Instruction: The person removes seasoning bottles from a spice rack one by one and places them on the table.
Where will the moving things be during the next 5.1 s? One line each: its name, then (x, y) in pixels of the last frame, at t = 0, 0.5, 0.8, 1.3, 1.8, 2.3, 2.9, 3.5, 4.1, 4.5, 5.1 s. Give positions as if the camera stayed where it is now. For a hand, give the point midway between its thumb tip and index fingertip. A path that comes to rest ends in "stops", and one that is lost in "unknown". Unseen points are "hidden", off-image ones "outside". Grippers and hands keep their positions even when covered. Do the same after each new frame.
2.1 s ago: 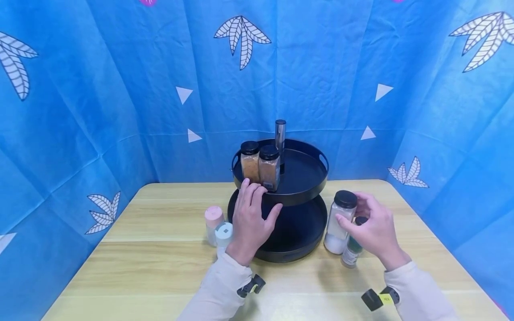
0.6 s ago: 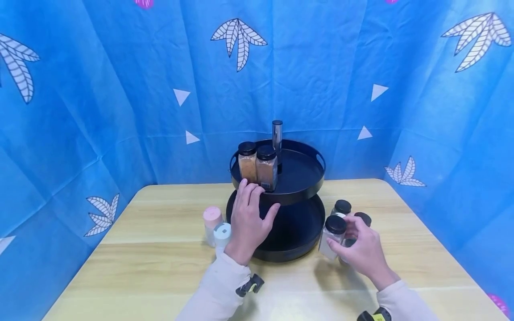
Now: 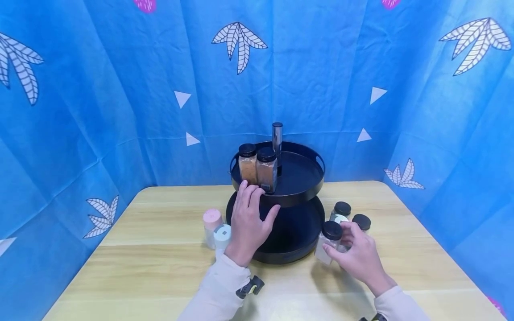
black-lidded glass jar of white seasoning: (328, 243) (324, 249) (324, 252) stops
left hand: (268, 200) (267, 199) (268, 199) (267, 199) (267, 199) (267, 199) (267, 198) (238, 156) (245, 152) stops
right hand: (329, 238) (325, 245) (324, 247) (324, 251) (324, 252) (326, 247) (323, 202) (295, 190) stops

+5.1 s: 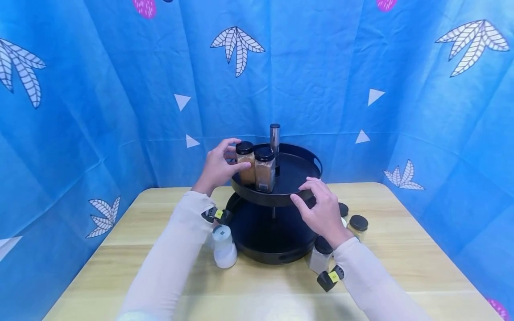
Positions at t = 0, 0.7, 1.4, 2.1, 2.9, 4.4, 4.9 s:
black-lidded glass jar of tan seasoning: (246, 163) (240, 155) (231, 152) (227, 161) (227, 172) (228, 195) (229, 203)
left hand: (242, 151) (235, 141) (225, 139) (222, 149) (220, 161) (222, 184) (224, 191)

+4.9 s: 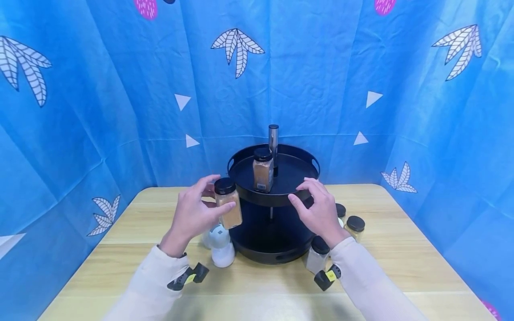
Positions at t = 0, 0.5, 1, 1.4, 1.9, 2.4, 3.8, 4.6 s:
black-lidded glass jar of tan seasoning: (228, 202) (229, 212) (232, 221) (234, 228) (236, 237) (237, 244) (243, 264) (242, 264)
left hand: (223, 190) (225, 202) (229, 210) (230, 218) (233, 228) (234, 237) (241, 257) (240, 251)

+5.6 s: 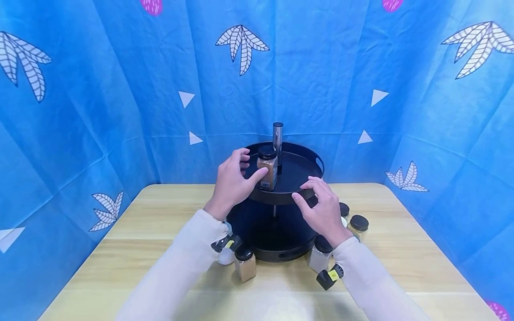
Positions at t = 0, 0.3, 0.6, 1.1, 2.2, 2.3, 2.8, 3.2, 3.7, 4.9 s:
black-lidded glass jar of brown seasoning: (267, 168) (268, 168) (268, 168) (268, 167) (256, 161) (254, 160) (247, 159) (240, 160) (230, 163) (215, 183)
left hand: (254, 160) (264, 159) (264, 158) (264, 158) (252, 151) (251, 150) (243, 150) (235, 151) (225, 154) (209, 174)

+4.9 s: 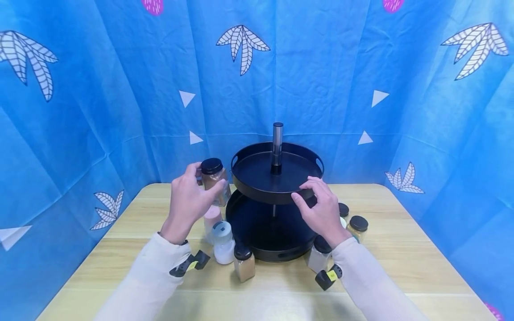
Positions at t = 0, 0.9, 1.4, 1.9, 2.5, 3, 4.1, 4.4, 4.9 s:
black-lidded glass jar of brown seasoning: (215, 182) (207, 195) (203, 201) (198, 209) (194, 218) (196, 227) (200, 237) stops
left hand: (209, 173) (200, 187) (197, 193) (192, 201) (187, 210) (189, 219) (194, 230) (195, 232) (196, 234)

